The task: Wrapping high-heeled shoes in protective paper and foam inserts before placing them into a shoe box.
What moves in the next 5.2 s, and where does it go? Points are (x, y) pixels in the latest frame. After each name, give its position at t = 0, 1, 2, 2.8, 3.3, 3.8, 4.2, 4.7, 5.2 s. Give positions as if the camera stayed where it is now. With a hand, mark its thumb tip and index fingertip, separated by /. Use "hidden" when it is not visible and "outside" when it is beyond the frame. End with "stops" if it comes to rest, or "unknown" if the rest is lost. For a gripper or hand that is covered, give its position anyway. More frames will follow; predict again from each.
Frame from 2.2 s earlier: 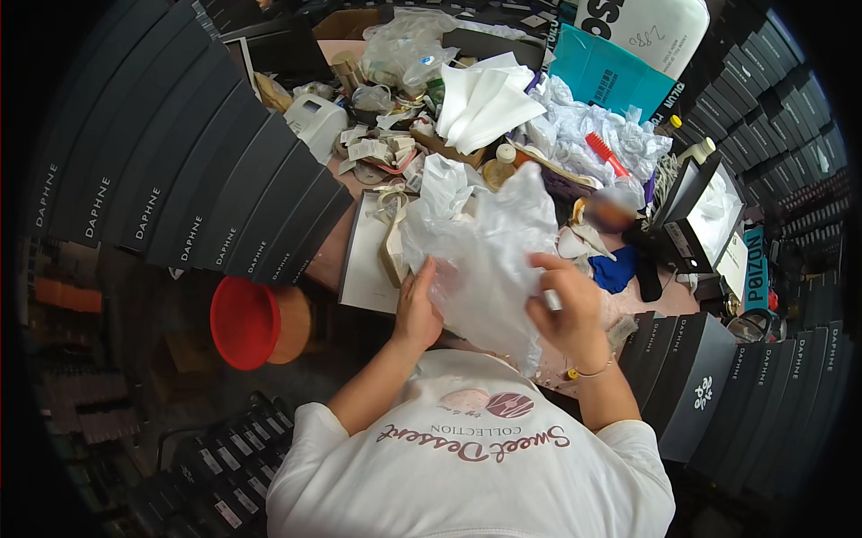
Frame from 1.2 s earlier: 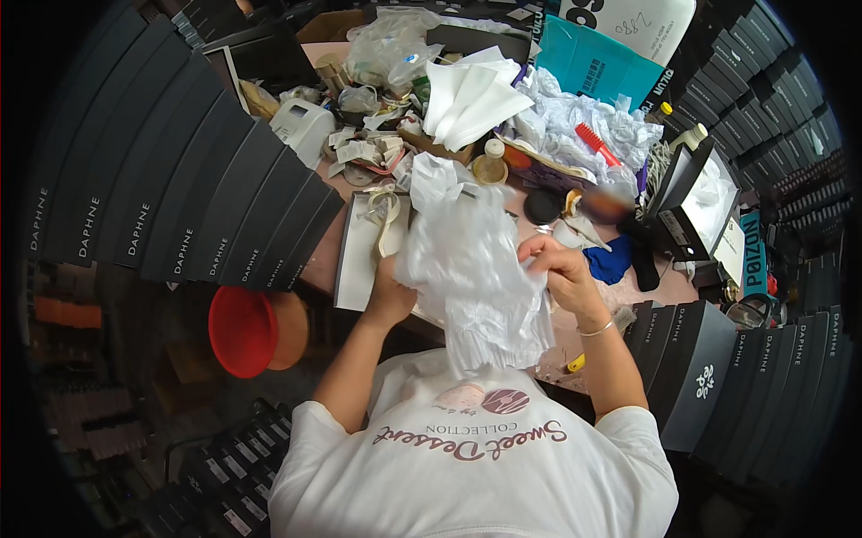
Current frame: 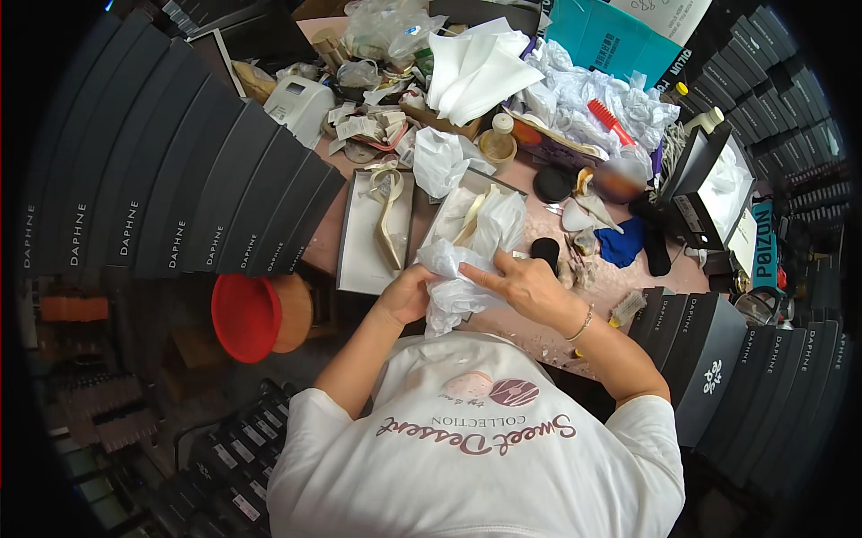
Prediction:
white tissue paper: (455, 282) (473, 289) (482, 282) (467, 277) (483, 278) (452, 303) (486, 305) (468, 260) (459, 274)
cream high-heeled sandal: (388, 221) (388, 221) (388, 221) (388, 221) (388, 221) (388, 221) (388, 221) (395, 231) (443, 285)
left hand: (438, 260)/(460, 255) (464, 291)/(471, 265) (473, 274)/(482, 258) (455, 289)/(465, 261) (463, 288)/(468, 270) (451, 285)/(456, 272) (420, 230)/(390, 203) (394, 240)/(416, 226) (434, 282)/(456, 278)
right hand: (501, 285)/(465, 264) (492, 286)/(480, 254) (493, 300)/(486, 263) (503, 274)/(499, 259) (488, 264)/(479, 254) (455, 298)/(452, 259) (474, 316)/(481, 303) (473, 282)/(467, 256) (436, 327)/(441, 320)

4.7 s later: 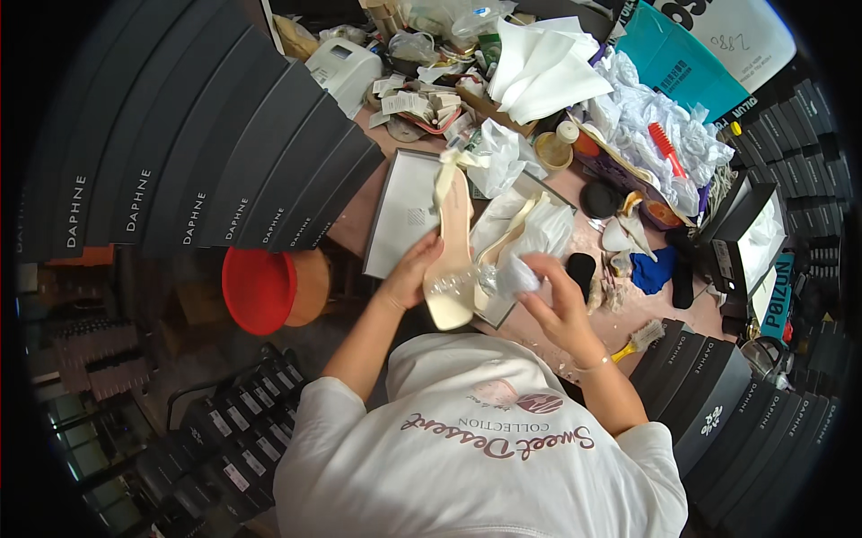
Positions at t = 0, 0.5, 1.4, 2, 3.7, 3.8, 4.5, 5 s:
white tissue paper: (517, 276) (507, 290) (486, 316) hidden hidden hidden hidden hidden
cream high-heeled sandal: (454, 242) (494, 299) (460, 283) (499, 288) (450, 348) (449, 354) (456, 412) (456, 439)
white protective shoe bag: (500, 156) (500, 156) (500, 156) (500, 156) (434, 238) (423, 247) (483, 334) (499, 415)
left hand: (438, 238)/(460, 224) (473, 288)/(495, 285) (441, 265)/(461, 258) (502, 303)/(523, 285) (439, 273)/(455, 263) (439, 289)/(459, 282) (425, 394)/(448, 403) (432, 458)/(454, 471)
right hand: (519, 300)/(518, 272) (471, 337)/(475, 328) (482, 329)/(481, 300) (513, 313)/(486, 292) (463, 346)/(450, 324) (456, 330)/(446, 314) (480, 388)/(470, 377) (473, 407)/(488, 391)

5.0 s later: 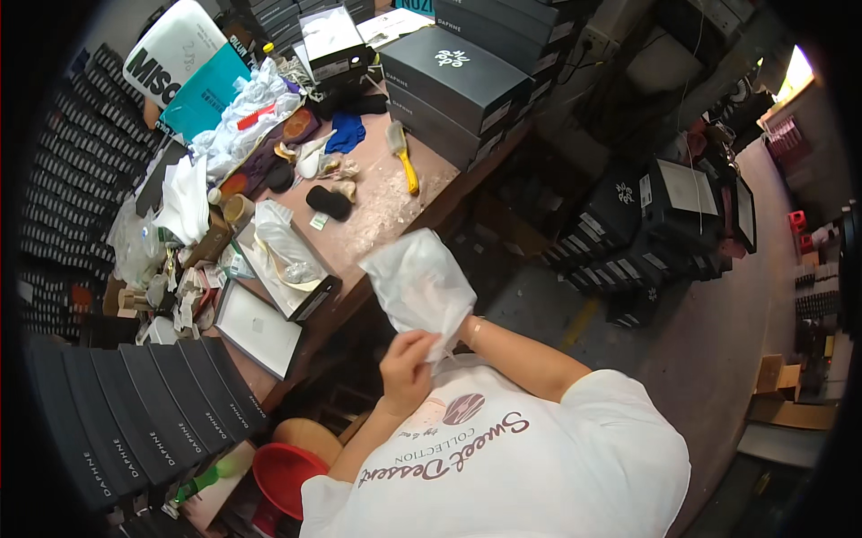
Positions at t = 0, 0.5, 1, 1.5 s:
cream high-heeled sandal: (398, 329) (422, 333) hidden hidden
white protective shoe bag: (419, 286) (436, 324) (379, 309) (253, 347)
left hand: (420, 359)/(434, 337) (399, 321)/(403, 316) (301, 345)/(337, 340) (235, 353)/(248, 346)
right hand: (399, 311)/(393, 295) (478, 337)/(479, 328) (293, 418)/(287, 410) (204, 327)/(206, 317)

